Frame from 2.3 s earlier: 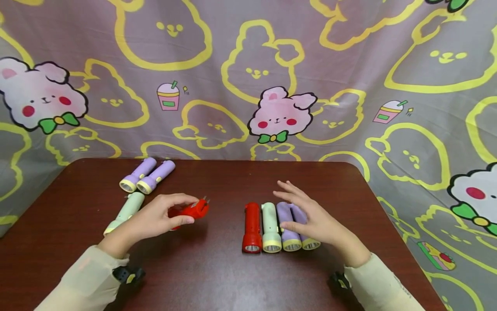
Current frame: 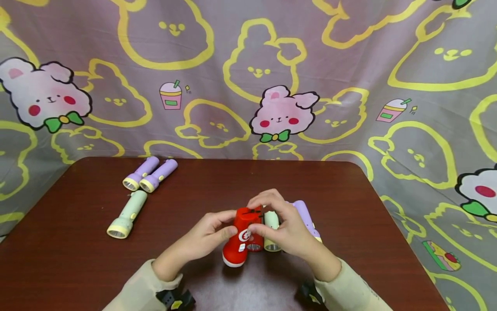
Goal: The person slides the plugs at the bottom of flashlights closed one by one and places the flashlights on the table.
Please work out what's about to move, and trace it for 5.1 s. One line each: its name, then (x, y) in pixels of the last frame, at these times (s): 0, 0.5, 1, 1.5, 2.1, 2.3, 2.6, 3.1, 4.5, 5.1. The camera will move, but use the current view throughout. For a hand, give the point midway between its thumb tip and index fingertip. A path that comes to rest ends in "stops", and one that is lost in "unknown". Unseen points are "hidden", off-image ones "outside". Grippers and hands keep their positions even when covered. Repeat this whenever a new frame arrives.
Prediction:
red flashlight with white rim and logo: (241, 236) (241, 231) (244, 227) (245, 227) (246, 229) (245, 228) (245, 228) (244, 229) (239, 227) (236, 231)
right hand: (248, 219) (251, 218) (254, 211) (254, 211) (253, 214) (251, 214) (250, 214) (248, 213) (241, 210) (254, 209)

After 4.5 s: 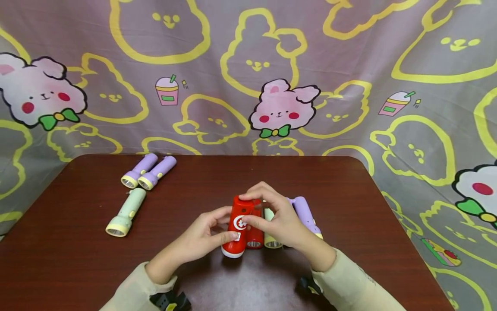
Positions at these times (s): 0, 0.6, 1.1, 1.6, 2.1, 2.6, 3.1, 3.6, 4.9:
red flashlight with white rim and logo: (238, 226) (235, 229) (226, 227) (223, 221) (226, 217) (232, 217) (234, 218) (234, 216) (234, 221)
left hand: (240, 225) (238, 229) (227, 225) (223, 219) (228, 215) (233, 217) stops
right hand: (240, 210) (253, 208) (272, 211) (276, 217) (276, 217) (274, 221) (271, 222) unknown

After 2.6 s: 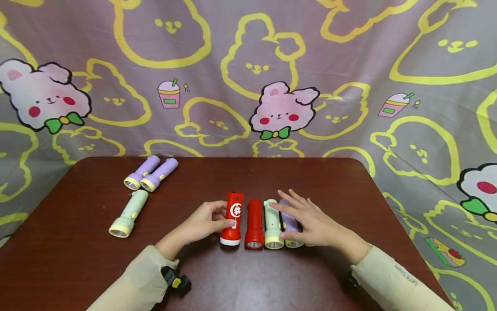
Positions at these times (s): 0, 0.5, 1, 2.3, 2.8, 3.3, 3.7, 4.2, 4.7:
left hand: (234, 218) (236, 218) (235, 215) (235, 216) (235, 217) (235, 213) (232, 212) (213, 208) (192, 203)

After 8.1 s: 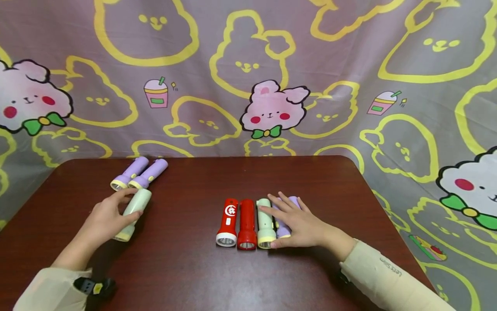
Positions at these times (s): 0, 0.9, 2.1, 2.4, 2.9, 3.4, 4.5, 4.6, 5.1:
pale green flashlight with yellow rim: (133, 214) (149, 214) (171, 217) (174, 219) (180, 221) (187, 222) (209, 226) (212, 226) (226, 231)
left hand: (138, 203) (155, 202) (176, 205) (180, 207) (187, 208) (194, 209) (214, 214) (217, 214) (231, 216)

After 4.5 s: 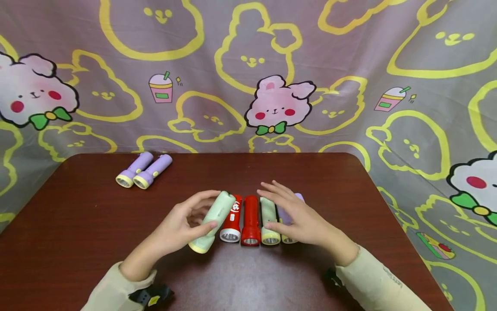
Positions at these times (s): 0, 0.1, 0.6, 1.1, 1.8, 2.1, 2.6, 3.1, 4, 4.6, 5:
pale green flashlight with yellow rim: (214, 221) (217, 222) (231, 226) (238, 228) (239, 228) (240, 226) (240, 225) (242, 223) (241, 223) stops
left hand: (219, 210) (222, 210) (235, 212) (241, 215) (241, 215) (242, 213) (242, 214) (243, 211) (241, 211) (240, 212) (241, 215)
right hand: (260, 210) (259, 209) (252, 208) (250, 211) (253, 211) (252, 209) (250, 206) (248, 203) (246, 205) (243, 207) (243, 208)

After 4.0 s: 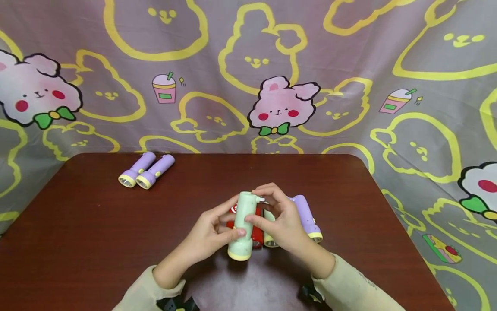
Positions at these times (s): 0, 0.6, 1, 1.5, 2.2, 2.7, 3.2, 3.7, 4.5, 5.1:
pale green flashlight with yellow rim: (244, 225) (243, 227) (243, 229) (244, 230) (243, 231) (236, 234) (231, 232) (223, 233) (213, 224) (210, 218)
left hand: (244, 213) (243, 214) (244, 217) (245, 218) (243, 219) (238, 222) (232, 222) (223, 221) (211, 214) (209, 209)
right hand: (249, 207) (246, 209) (245, 210) (245, 210) (243, 213) (241, 215) (255, 210) (271, 210) (271, 216) (269, 218)

